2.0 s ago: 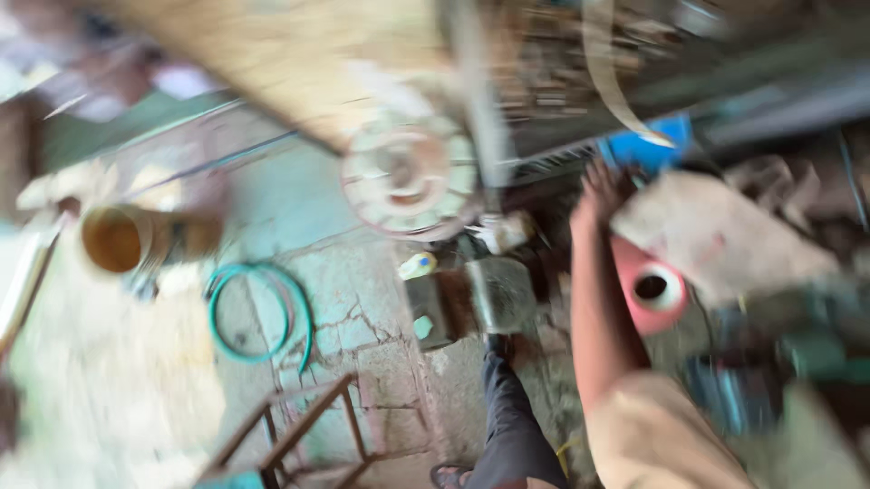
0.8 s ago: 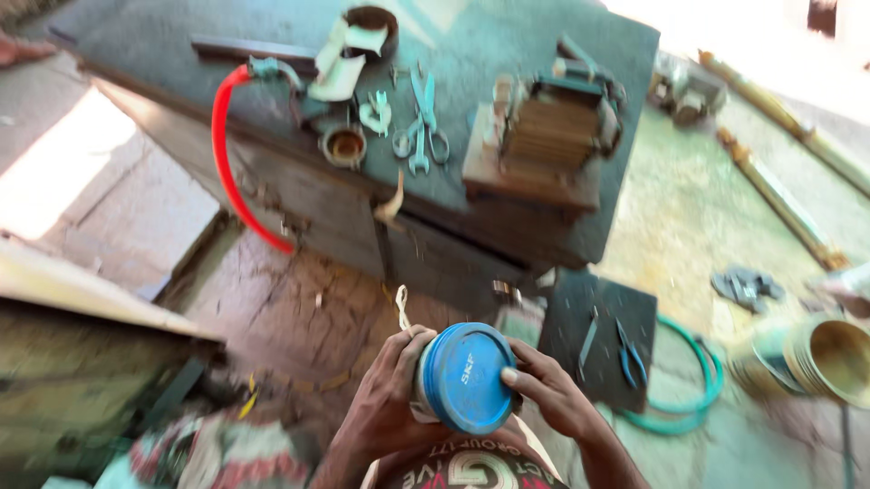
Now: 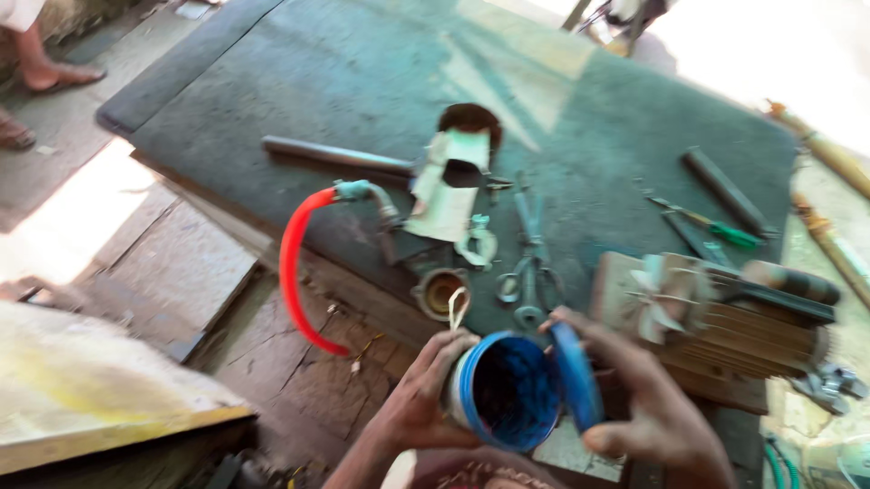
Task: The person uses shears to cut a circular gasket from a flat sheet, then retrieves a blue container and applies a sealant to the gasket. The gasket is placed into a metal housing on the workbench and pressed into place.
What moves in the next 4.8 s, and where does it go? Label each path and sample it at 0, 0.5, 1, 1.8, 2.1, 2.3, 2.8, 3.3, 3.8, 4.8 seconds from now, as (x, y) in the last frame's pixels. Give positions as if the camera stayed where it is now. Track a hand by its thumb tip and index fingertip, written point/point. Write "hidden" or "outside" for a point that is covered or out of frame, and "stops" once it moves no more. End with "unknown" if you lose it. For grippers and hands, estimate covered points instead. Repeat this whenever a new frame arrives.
blue grease tub: (500, 390) (468, 282) (467, 255) (542, 281) (654, 337) (694, 344) (615, 292) (600, 246) stops
round blue lid: (575, 376) (563, 211) stops
thin paper gasket ring: (457, 310) (423, 208) (414, 187) (488, 196) (620, 262) (641, 266) (441, 245) (375, 237) (362, 230) (364, 232)
left hand: (486, 436)/(474, 341) (457, 321)/(439, 230) (459, 283)/(440, 213) (524, 304)/(508, 234) (620, 387)/(627, 289) (632, 407)/(639, 294) (450, 293)/(440, 272) (377, 277)/(372, 261) (362, 272)/(359, 254) (360, 269)/(361, 255)
right hand: (592, 441)/(563, 321) (610, 249)/(616, 241) (488, 367)/(489, 275) (613, 386)/(670, 307) (620, 394)/(798, 355) (649, 409)/(834, 353) (582, 359)/(711, 287) (595, 315)/(702, 306) (463, 298)/(513, 239) (477, 319)/(494, 268)

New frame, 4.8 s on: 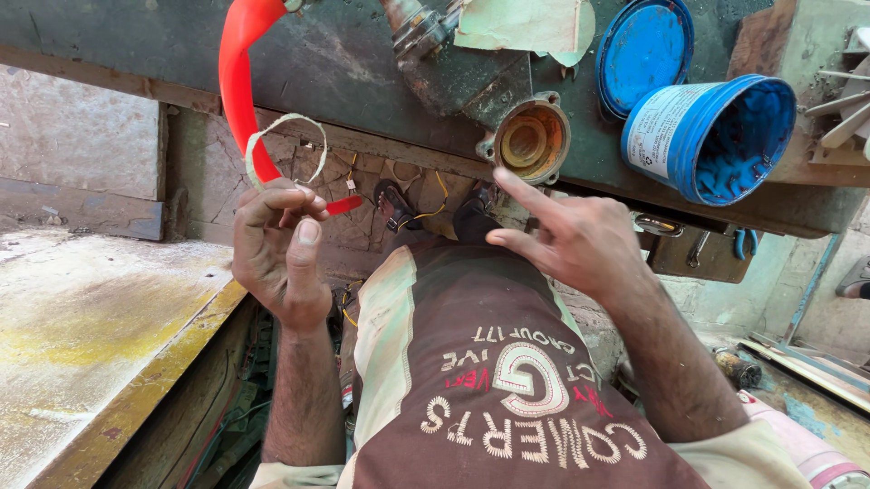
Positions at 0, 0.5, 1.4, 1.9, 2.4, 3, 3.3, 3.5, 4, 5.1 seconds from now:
right hand: (493, 243)/(507, 162) (537, 207)/(582, 114) (515, 250)/(546, 170) (500, 240)/(515, 162) (517, 244)/(561, 165) (489, 260)/(523, 185) (541, 185)/(601, 114) (526, 177)/(574, 99) (542, 168)/(582, 107) (527, 162)/(576, 100)

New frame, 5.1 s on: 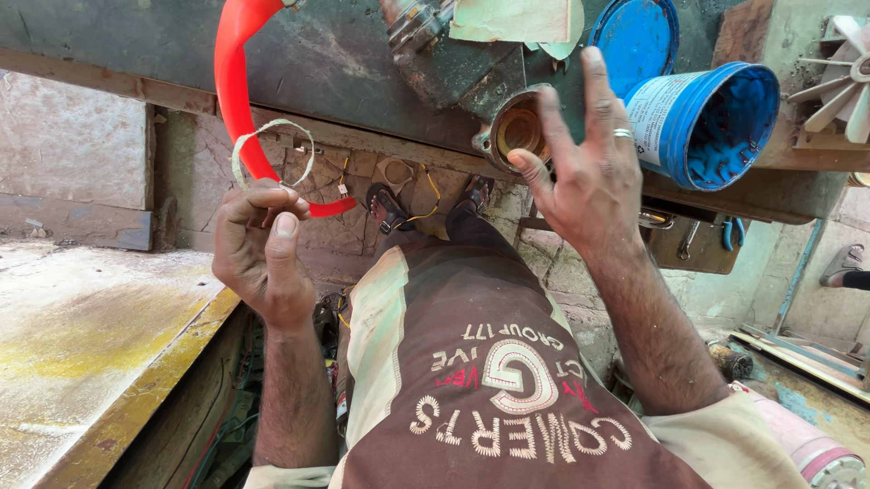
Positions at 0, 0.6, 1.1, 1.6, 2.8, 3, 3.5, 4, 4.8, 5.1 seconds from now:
thin paper gasket ring: (273, 156) (271, 158) (272, 155) (270, 153) (283, 150) (285, 150) (280, 154) (265, 154) (323, 164) (481, 180)
left hand: (283, 212)/(278, 192) (281, 212)/(275, 192) (280, 215)/(275, 195) (280, 213)/(274, 193) (289, 210)/(286, 191) (291, 209)/(287, 192) (286, 212)/(283, 193) (264, 218)/(268, 210) (323, 225)/(323, 206) (427, 237)/(444, 220)
right hand: (515, 152)/(561, 88) (511, 154)/(577, 91) (502, 159)/(533, 90) (486, 186)/(515, 131) (497, 229)/(520, 177) (488, 220)/(521, 161) (468, 185)/(502, 133) (490, 179)/(538, 114) (492, 190)/(536, 114) (568, 173)/(597, 126)

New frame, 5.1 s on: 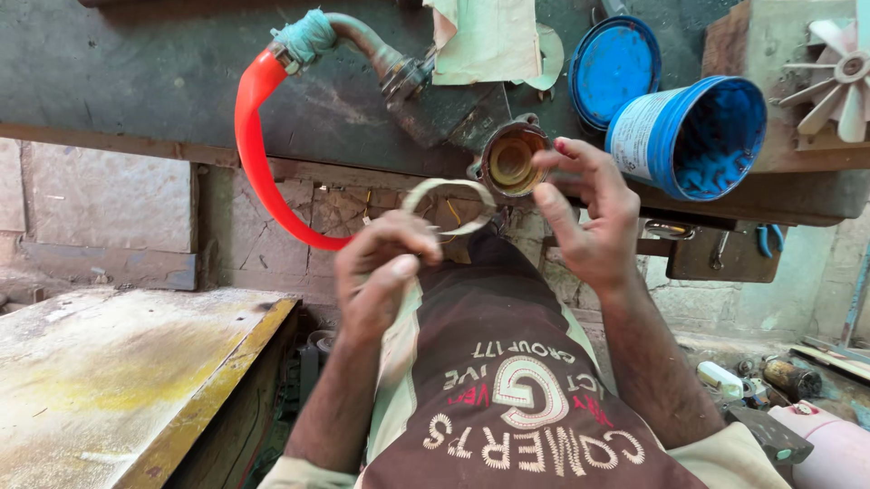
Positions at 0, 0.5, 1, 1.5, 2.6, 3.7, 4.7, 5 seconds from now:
thin paper gasket ring: (449, 208) (499, 202) (512, 201) (511, 171) (525, 223) (506, 207) (498, 186) (498, 186)
left hand: (404, 264)/(420, 247) (452, 236)/(463, 213) (458, 211)/(471, 194) (462, 187)/(468, 165) (468, 200)/(478, 188) (465, 205)/(462, 195) (462, 189)/(452, 183) (461, 190)/(449, 171)
right hand: (535, 190)/(557, 143) (548, 205)/(566, 156) (558, 190)/(576, 149) (554, 163)/(582, 125) (572, 206)/(582, 167) (547, 205)/(577, 166) (536, 185)/(564, 144) (538, 184)/(564, 143)

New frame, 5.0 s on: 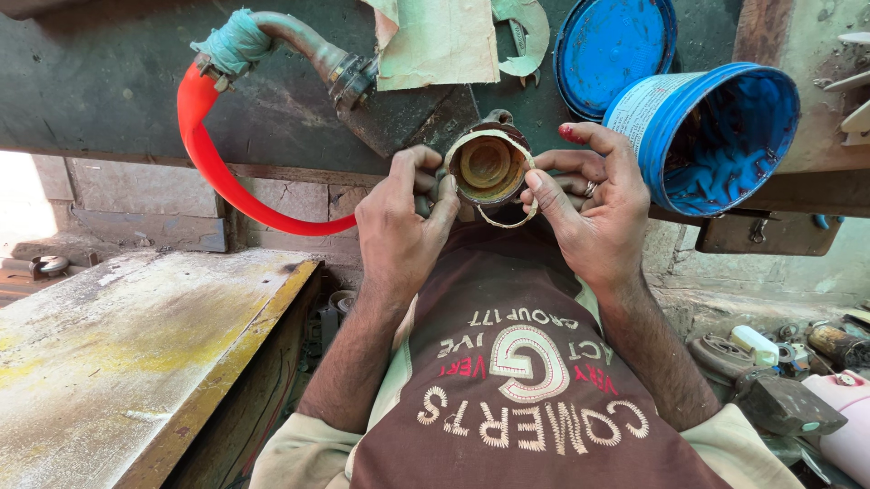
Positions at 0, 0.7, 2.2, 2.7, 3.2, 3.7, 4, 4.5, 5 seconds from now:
thin paper gasket ring: (491, 178) (497, 171) (496, 164) (493, 163) (495, 161) (499, 162) (503, 163) (507, 165) (504, 170)
left hand: (452, 182)/(436, 162) (453, 186)/(453, 156) (455, 184)/(455, 156) stops
right hand: (537, 175)/(569, 128) (542, 158)/(576, 110) (541, 158)/(544, 101) (518, 148)/(512, 98) (539, 155)/(516, 105) (558, 162)/(541, 107) (566, 173)/(559, 122) (557, 201)/(586, 165) (553, 205)/(601, 154)

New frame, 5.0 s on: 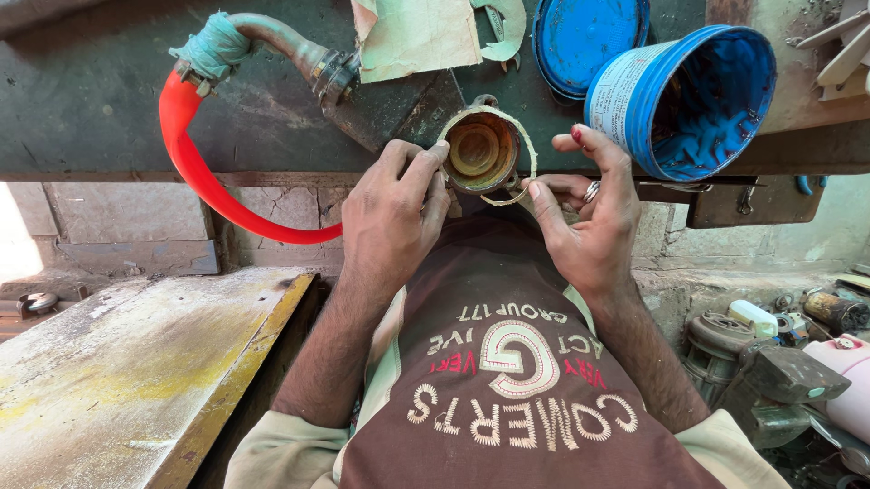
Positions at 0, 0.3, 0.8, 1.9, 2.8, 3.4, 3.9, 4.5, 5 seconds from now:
left hand: (443, 180)/(442, 147) (442, 188)/(444, 146) (445, 184)/(445, 146) (459, 187)/(444, 148) (461, 188)/(444, 148) (460, 185)/(443, 144) (475, 195)/(441, 145) (468, 193)/(441, 144) (431, 166)/(436, 139)
right hand: (539, 187)/(581, 131) (532, 185)/(583, 123) (522, 185)/(574, 124) (518, 182)/(558, 142) (499, 192)/(519, 159) (538, 200)/(537, 176) (531, 200)/(534, 166) (543, 165)/(537, 118) (544, 157)/(523, 120)

